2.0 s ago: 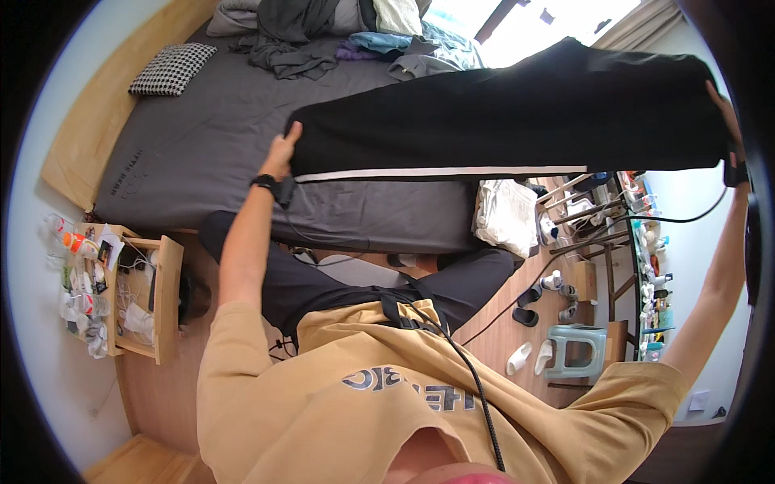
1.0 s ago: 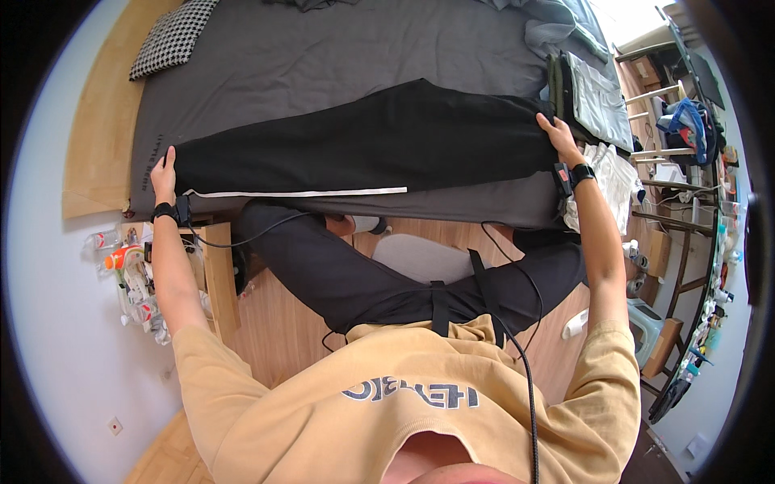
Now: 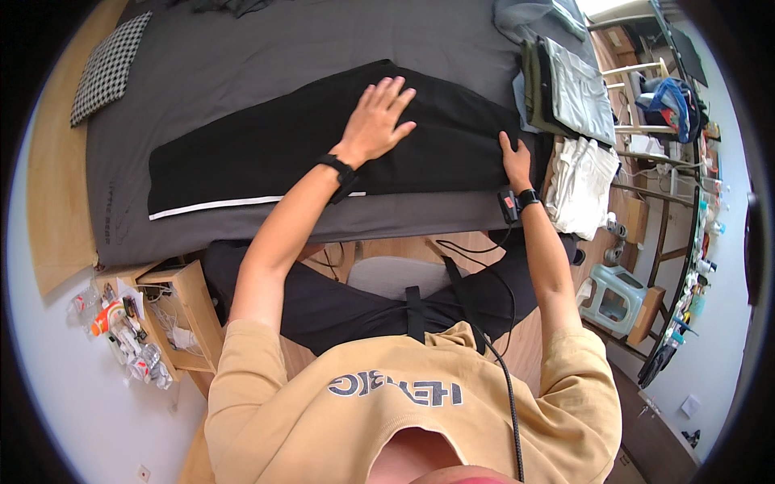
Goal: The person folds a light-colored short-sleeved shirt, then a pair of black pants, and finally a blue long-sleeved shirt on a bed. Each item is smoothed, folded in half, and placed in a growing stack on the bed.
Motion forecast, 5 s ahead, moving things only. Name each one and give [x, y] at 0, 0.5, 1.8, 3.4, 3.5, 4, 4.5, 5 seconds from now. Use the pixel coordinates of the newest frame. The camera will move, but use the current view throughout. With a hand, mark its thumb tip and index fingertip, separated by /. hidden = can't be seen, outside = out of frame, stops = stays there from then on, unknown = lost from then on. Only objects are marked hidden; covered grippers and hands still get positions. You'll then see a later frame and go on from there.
black pants with white stripe: [339, 131] [343, 134] [287, 154] [364, 131] [375, 128] [376, 134] [369, 136] [364, 136]
left hand: [409, 123]/[407, 91] [288, 91]/[273, 75] [163, 162]/[162, 168] [272, 168]/[266, 147] [265, 131]/[258, 109] [284, 107]/[271, 99] [304, 113]/[299, 94] [282, 110]/[263, 102]
right hand: [501, 133]/[509, 138] [496, 136]/[509, 140] [287, 143]/[271, 118] [305, 132]/[308, 124] [317, 122]/[326, 116] [313, 165]/[330, 151] [302, 176]/[316, 155] [300, 172]/[311, 156]

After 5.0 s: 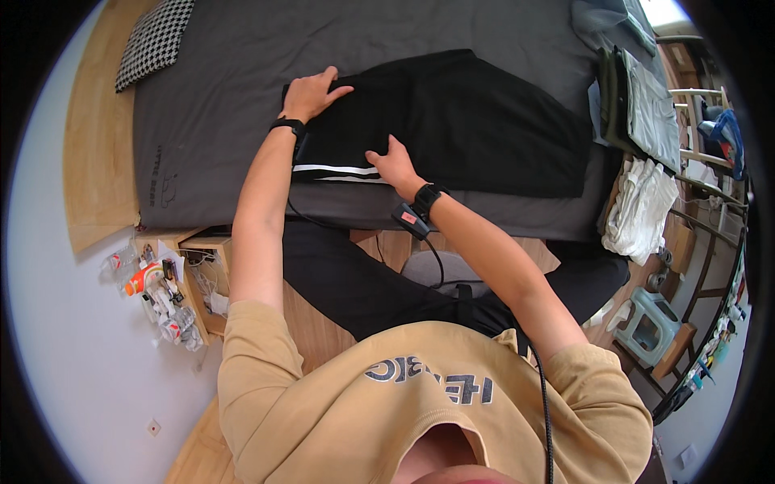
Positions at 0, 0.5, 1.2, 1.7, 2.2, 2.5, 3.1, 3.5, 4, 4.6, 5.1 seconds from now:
black pants with white stripe: [436, 125] [437, 125] [466, 129] [456, 129] [446, 119] [446, 120] [455, 124] [449, 122] [403, 125] [389, 112] [393, 125]
left hand: [350, 88]/[330, 78] [330, 118]/[305, 98] [449, 136]/[440, 108] [527, 148]/[514, 112] [514, 107]/[498, 76] [531, 107]/[523, 75] [555, 165]/[560, 135] [523, 125]/[508, 96] [439, 104]/[465, 105] [433, 119]/[406, 105] [460, 150]/[435, 123]
right hand: [365, 153]/[377, 138] [366, 148]/[384, 139] [579, 169]/[575, 160] [565, 140]/[562, 138] [565, 145]/[564, 136] [569, 140]/[563, 139] [568, 128]/[577, 135] [566, 140]/[567, 136] [534, 123]/[524, 103] [466, 154]/[468, 130] [470, 140]/[472, 135]

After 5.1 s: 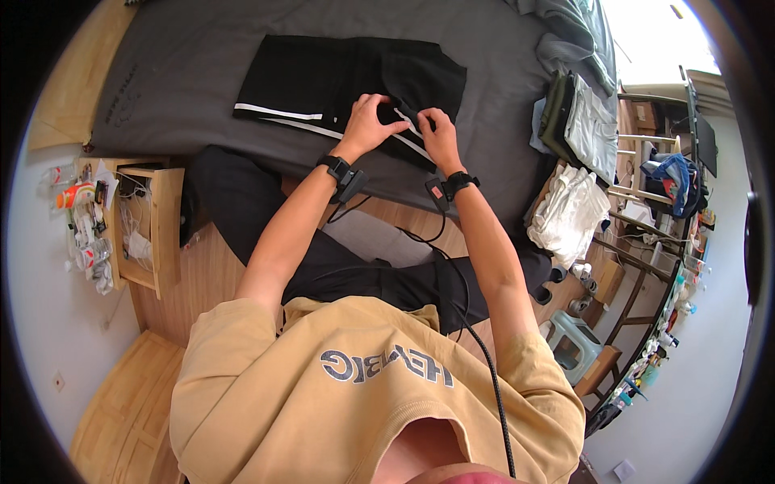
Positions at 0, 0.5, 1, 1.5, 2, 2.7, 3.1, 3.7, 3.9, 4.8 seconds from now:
left hand: [405, 123]/[388, 96] [390, 114]/[377, 102] [390, 113]/[382, 104] [382, 111]/[371, 106] [423, 151]/[427, 145] [417, 152]/[418, 136] [422, 167]/[427, 151] [426, 164]/[433, 156] [423, 166]/[424, 156] [398, 97]/[384, 98]
right hand: [415, 117]/[419, 114] [430, 148]/[436, 141] [434, 152]/[439, 145] [433, 154]/[444, 146] [443, 153]/[448, 147] [441, 155]/[449, 150] [442, 158]/[449, 152] [444, 162]/[449, 154] [441, 167]/[445, 158] [427, 91]/[435, 91]

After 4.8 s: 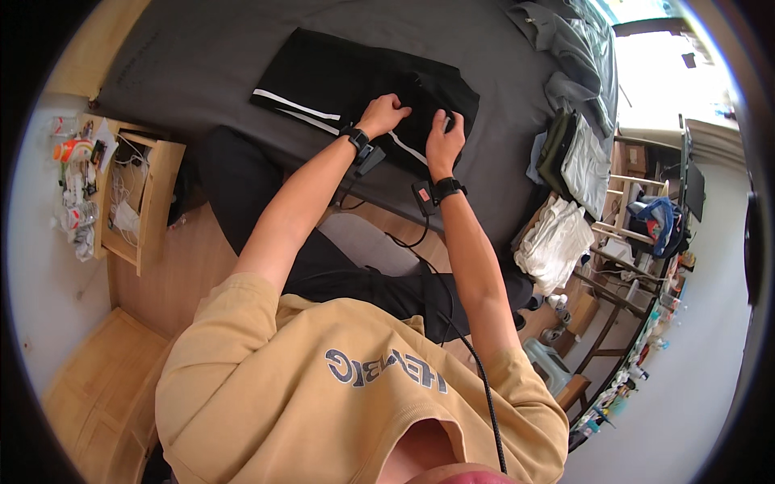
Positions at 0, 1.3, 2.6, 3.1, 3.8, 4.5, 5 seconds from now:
black pants with white stripe: [363, 87] [362, 90] [366, 99] [366, 91] [405, 108] [404, 108] [437, 161]
left hand: [410, 111]/[395, 110] [402, 76]/[395, 75] [286, 61]/[262, 52] [308, 50]/[308, 51] [411, 172]/[436, 151] [377, 92]/[356, 76] [399, 168]/[381, 152]
right hand: [441, 110]/[448, 111] [405, 129]/[408, 108] [404, 111]/[425, 86] [358, 96]/[382, 76] [450, 123]/[446, 127] [432, 123]/[443, 129] [468, 175]/[468, 167]

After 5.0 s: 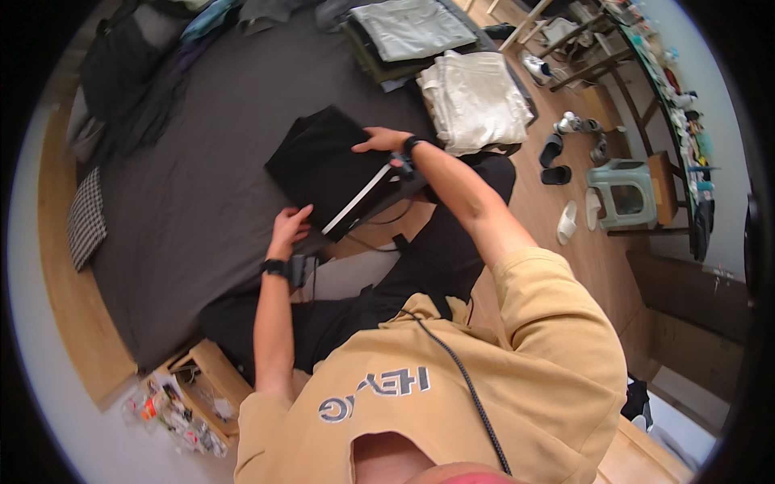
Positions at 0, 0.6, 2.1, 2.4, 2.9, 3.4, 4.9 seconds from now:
black pants with white stripe: [333, 167] [322, 124] [341, 164] [379, 96] [470, 102] stops
left hand: [310, 208]/[299, 209] [288, 167]/[306, 167] [311, 173]/[316, 179] [340, 109]/[338, 100] [445, 127]/[421, 122] [426, 142]/[420, 141] [288, 209]/[273, 192]
right hand: [352, 151]/[353, 143] [343, 118]/[320, 100] [361, 150]/[368, 143] [432, 80]/[430, 64] [499, 82]/[518, 66] [426, 94]/[437, 64] [217, 56]/[212, 33]

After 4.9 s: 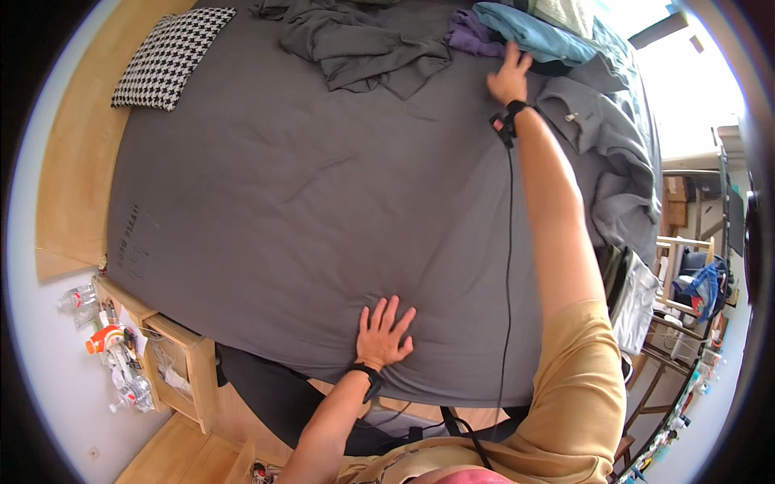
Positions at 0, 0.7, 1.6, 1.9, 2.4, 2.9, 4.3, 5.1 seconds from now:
blue long-sleeved shirt: [535, 34] [547, 97] outside outside outside outside outside [456, 303]
right hand: [491, 75]/[514, 48] [514, 156]/[509, 144] unknown

